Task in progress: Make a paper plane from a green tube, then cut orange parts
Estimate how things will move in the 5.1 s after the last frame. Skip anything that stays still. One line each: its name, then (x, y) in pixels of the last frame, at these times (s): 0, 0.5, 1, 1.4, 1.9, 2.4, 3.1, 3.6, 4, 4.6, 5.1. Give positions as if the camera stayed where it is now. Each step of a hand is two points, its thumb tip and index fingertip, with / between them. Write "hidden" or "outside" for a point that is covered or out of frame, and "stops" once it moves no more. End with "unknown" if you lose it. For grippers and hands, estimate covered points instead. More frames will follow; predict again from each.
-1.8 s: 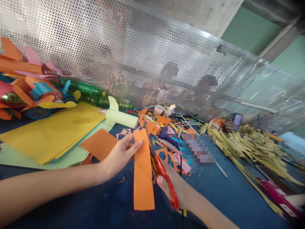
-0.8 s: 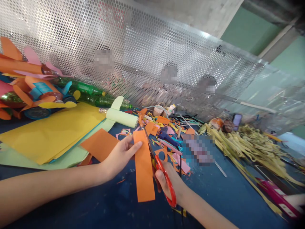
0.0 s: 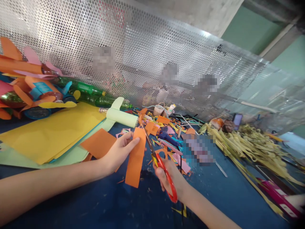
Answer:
red and yellow scissors: (159, 162) (160, 159) (164, 149) (163, 154) (161, 157) (156, 161) (159, 161) (159, 160) (159, 161) (159, 159) (159, 158)
orange paper strip with rounded end: (136, 158) (131, 152) (132, 146) (134, 156) (126, 147) (116, 140) (120, 142) (121, 143) (122, 142) (121, 139) (120, 130)
left hand: (143, 138)/(142, 139) (140, 134)/(139, 137) (137, 129)/(141, 132) (148, 160)/(149, 153) (145, 154)/(149, 151) (134, 134)/(140, 143) (139, 139)/(146, 146) (140, 140)/(146, 146) (140, 139)/(146, 145) (139, 138)/(146, 145) (134, 132)/(139, 141)
right hand: (155, 169)/(158, 174) (154, 163)/(162, 171) (163, 152)/(164, 163) (169, 157)/(161, 170) (161, 166)/(157, 171) (157, 170)/(153, 174) (162, 173)/(152, 174) (160, 169)/(154, 175) (160, 169)/(156, 177) unknown

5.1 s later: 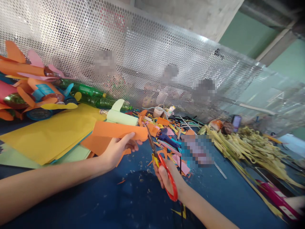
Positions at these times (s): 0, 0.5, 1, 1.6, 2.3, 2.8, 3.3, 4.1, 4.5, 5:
red and yellow scissors: (159, 158) (158, 158) (157, 159) (158, 160) (158, 159) (158, 160) (157, 162) (159, 156) (166, 149) (165, 149)
orange paper strip with rounded end: (120, 131) (123, 127) (123, 124) (126, 126) (127, 126) (129, 126) (131, 128) (130, 127) (141, 143) (142, 142)
left hand: (134, 133)/(139, 142) (134, 131)/(136, 140) (134, 129)/(137, 135) (137, 136)/(140, 142) (137, 133)/(143, 140) (136, 131)/(141, 135) (135, 129)/(141, 135) (136, 131)/(141, 137) (144, 145)/(148, 154) (141, 143)/(143, 141)
right hand: (159, 166)/(158, 174) (158, 165)/(158, 174) (160, 164)/(156, 175) (162, 167)/(157, 174) (159, 167)/(155, 174) (157, 169)/(157, 176) (156, 168)/(160, 175) (156, 160)/(159, 171) (150, 159)/(161, 161) (153, 158)/(161, 159)

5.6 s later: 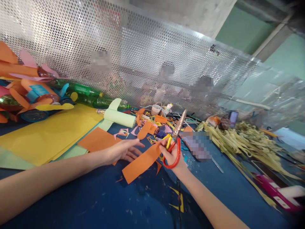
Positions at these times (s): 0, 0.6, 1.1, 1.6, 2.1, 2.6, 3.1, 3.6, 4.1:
red and yellow scissors: (174, 139) (164, 145) (156, 156) (155, 157) (154, 158) (154, 158) (154, 158) (154, 158) (165, 156)
orange paper strip with rounded end: (142, 163) (133, 137) (132, 137) (133, 141) (133, 141) (133, 141) (133, 141) (132, 142) (138, 132)
left hand: (139, 140)/(145, 147) (138, 140)/(143, 125) (135, 144)/(142, 122) (137, 149)/(146, 126) (137, 151)/(146, 126) (136, 152)/(147, 126) (135, 151)/(145, 126) (134, 151)/(144, 127) (129, 149)/(139, 126)
right hand: (161, 145)/(164, 145) (165, 145)/(159, 154) (154, 164)/(162, 173) (152, 167)/(161, 173) (151, 168)/(162, 174) (151, 169)/(163, 174) (149, 166)/(163, 173) (148, 165)/(162, 170) (159, 157)/(170, 165)

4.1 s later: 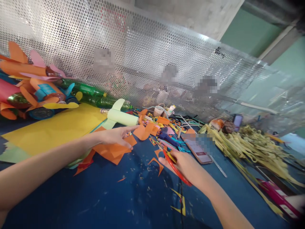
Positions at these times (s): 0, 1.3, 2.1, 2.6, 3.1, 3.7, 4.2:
orange paper strip with rounded end: (141, 133) (149, 154) (151, 151) (152, 167) (152, 170) (148, 171) (148, 170)
folded orange paper tail piece: (152, 128) (152, 128) (137, 137) (130, 164) (134, 170) stops
left hand: (132, 150)/(142, 127) (125, 131)/(128, 128) (137, 131)/(142, 132) (138, 152)/(142, 157) (133, 175)/(142, 170) (132, 173)/(140, 171) (132, 172)/(139, 174)
right hand: (162, 159)/(172, 167) (159, 154)/(151, 153) (157, 153)/(155, 151) (154, 162)/(152, 162) (152, 164)/(147, 165) (147, 167)/(145, 166) (147, 167)/(145, 166)

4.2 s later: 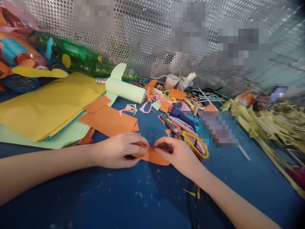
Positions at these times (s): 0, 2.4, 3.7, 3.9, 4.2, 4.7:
dark blue glue gun: (182, 116) (213, 99) (177, 156) (177, 154) (177, 158) (176, 150)
left hand: (139, 157)/(147, 158) (136, 152)/(148, 153) (137, 152)/(148, 150) (137, 152)/(148, 151) (137, 152)/(148, 152) (137, 152)/(148, 155)
right hand: (157, 150)/(153, 149) (200, 105)/(199, 105) (174, 163)/(165, 155) (172, 162)/(165, 156) (174, 166)/(163, 152) (171, 156)/(163, 148)

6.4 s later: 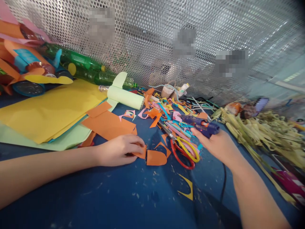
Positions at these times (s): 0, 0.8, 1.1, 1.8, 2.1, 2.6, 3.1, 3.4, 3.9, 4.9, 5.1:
orange paper strip with rounded end: (156, 158) (156, 158) (155, 159) (154, 153) (154, 153) (154, 154) (154, 153) (154, 153) (150, 156) (156, 155) (156, 157)
folded orange paper tail piece: (141, 153) (140, 153) (140, 153) (139, 153) (139, 153) (140, 154) (140, 154) (140, 154) (140, 147) (149, 149) (151, 149)
dark blue glue gun: (180, 145) (187, 129) stops
left hand: (135, 154)/(145, 156) (135, 155)/(145, 157) (135, 155)/(145, 157) (135, 155)/(143, 155) (135, 155)/(145, 155) (136, 155)/(148, 157) (137, 154)/(150, 158) (136, 155)/(149, 156) (139, 152)/(139, 143) (142, 159)/(149, 158) (142, 159)/(149, 159)

